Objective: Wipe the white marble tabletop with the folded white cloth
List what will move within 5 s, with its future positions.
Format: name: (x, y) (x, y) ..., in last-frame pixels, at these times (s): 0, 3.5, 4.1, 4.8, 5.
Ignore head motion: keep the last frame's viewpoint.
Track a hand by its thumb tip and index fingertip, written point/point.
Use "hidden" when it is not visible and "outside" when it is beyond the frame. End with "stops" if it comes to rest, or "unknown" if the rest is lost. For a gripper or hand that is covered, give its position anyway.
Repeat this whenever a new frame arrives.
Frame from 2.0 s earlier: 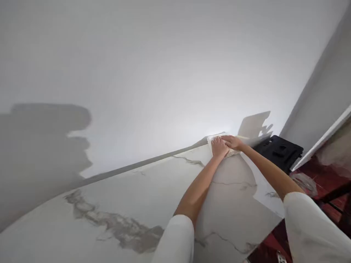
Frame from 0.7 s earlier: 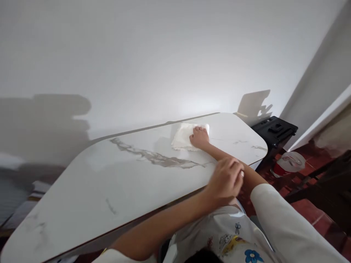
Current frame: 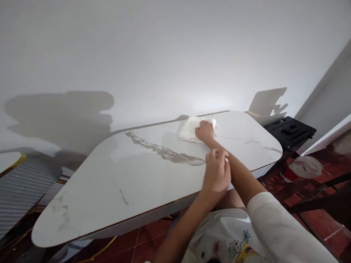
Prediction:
folded white cloth: (196, 129) (123, 141) (109, 150) (89, 230) (119, 194)
left hand: (229, 168)/(235, 168) (105, 111)/(104, 104) (103, 146)/(114, 140) (79, 221)/(92, 196) (113, 184)/(117, 171)
right hand: (198, 127)/(200, 124) (122, 137)/(127, 133) (98, 153)/(108, 141) (76, 240)/(82, 212) (113, 191)/(115, 176)

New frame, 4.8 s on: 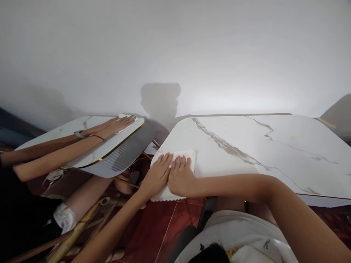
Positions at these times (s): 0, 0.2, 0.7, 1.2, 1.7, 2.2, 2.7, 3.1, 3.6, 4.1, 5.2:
folded white cloth: (173, 175) (188, 160) (197, 127) (204, 119) (214, 125) (200, 154) (214, 168) (220, 136) (218, 121) (232, 122) (244, 178)
left hand: (169, 168)/(175, 155) (186, 152)/(187, 144) (194, 121)/(197, 118) (202, 114)/(203, 114) (212, 121)/(213, 117) (196, 147)/(198, 139) (213, 160)/(212, 149) (218, 131)/(219, 125) (218, 117)/(219, 115) (231, 117)/(232, 115) (240, 175)/(236, 154)
right hand: (169, 178)/(171, 163) (187, 157)/(187, 147) (197, 121)/(197, 122) (205, 114)/(204, 116) (214, 121)/(213, 120) (198, 148)/(198, 140) (217, 162)/(213, 151) (222, 131)/(218, 127) (221, 116)/(217, 115) (234, 117)/(232, 116) (249, 173)/(241, 160)

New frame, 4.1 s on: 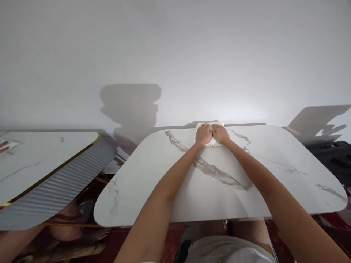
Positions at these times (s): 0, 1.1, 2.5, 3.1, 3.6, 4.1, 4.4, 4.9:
folded white cloth: (211, 134) (224, 205) (228, 131) (235, 146) (232, 183) (260, 180) (251, 151) (237, 131)
left hand: (210, 130)/(211, 127) (219, 201)/(215, 175) (229, 126)/(229, 125) (235, 141)/(236, 135) (231, 181)/(232, 162) (261, 174)/(258, 159) (250, 145)/(250, 138) (240, 127)/(239, 124)
right hand: (213, 130)/(210, 127) (228, 199)/(220, 183) (232, 126)/(228, 125) (237, 142)/(234, 135) (238, 180)/(232, 165) (265, 173)/(254, 161) (252, 145)/(246, 139) (242, 126)/(236, 123)

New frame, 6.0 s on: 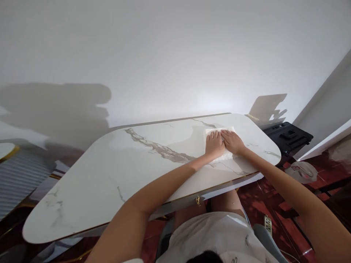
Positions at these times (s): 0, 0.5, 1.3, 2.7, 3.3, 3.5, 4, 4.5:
folded white cloth: (220, 145) (238, 164) (218, 123) (254, 152) (251, 129) (243, 124) (218, 120) (182, 126)
left hand: (221, 140)/(220, 133) (239, 162)/(234, 149) (220, 119)/(218, 115) (259, 149)/(253, 139) (254, 126)/(251, 120) (247, 120)/(245, 115) (220, 116)/(219, 113) (179, 121)/(179, 116)
right hand: (224, 140)/(219, 133) (242, 157)/(237, 148) (221, 118)/(219, 116) (260, 148)/(253, 140) (256, 126)/(250, 122) (248, 120)/(244, 116) (223, 115)/(220, 114) (181, 121)/(181, 118)

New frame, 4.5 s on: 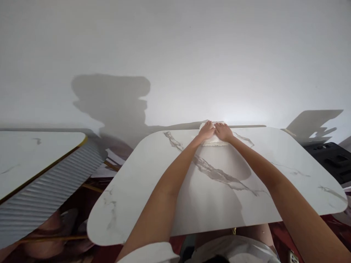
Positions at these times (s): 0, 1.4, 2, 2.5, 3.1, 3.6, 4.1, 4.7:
folded white cloth: (214, 134) (129, 206) (170, 165) (173, 140) (196, 138) (176, 169) (183, 210) (197, 148)
left hand: (213, 128)/(212, 123) (126, 196)/(136, 174) (167, 156)/(169, 146) (170, 133)/(173, 128) (193, 132)/(195, 127) (173, 160)/(177, 150) (179, 196)/(180, 179) (196, 141)/(198, 136)
right hand: (215, 130)/(214, 125) (124, 205)/(134, 180) (170, 159)/(170, 151) (173, 135)/(172, 130) (196, 134)/(196, 128) (174, 165)/(178, 152) (183, 204)/(183, 183) (200, 143)/(198, 140)

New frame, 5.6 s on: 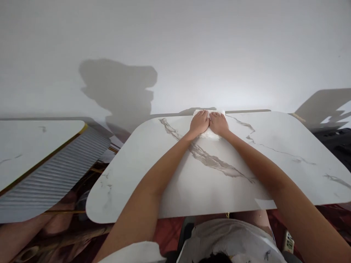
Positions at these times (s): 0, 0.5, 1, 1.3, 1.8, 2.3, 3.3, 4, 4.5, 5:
folded white cloth: (209, 124) (195, 157) (215, 186) (219, 151) (211, 125) (221, 121) (234, 188) (222, 132) (225, 118) (241, 129)
left hand: (207, 118)/(209, 113) (194, 149)/(197, 138) (211, 177)/(211, 157) (217, 143)/(217, 134) (210, 119)/(212, 116) (219, 115)/(222, 114) (232, 182)/(235, 163) (220, 126)/(225, 122) (227, 113)/(229, 112) (241, 126)/(243, 121)
right hand: (210, 119)/(209, 115) (197, 153)/(197, 142) (218, 180)/(212, 164) (222, 145)/(216, 138) (214, 120)/(209, 116) (223, 116)/(221, 112) (239, 183)/(231, 166) (223, 127)/(222, 122) (229, 114)/(226, 112) (243, 126)/(239, 121)

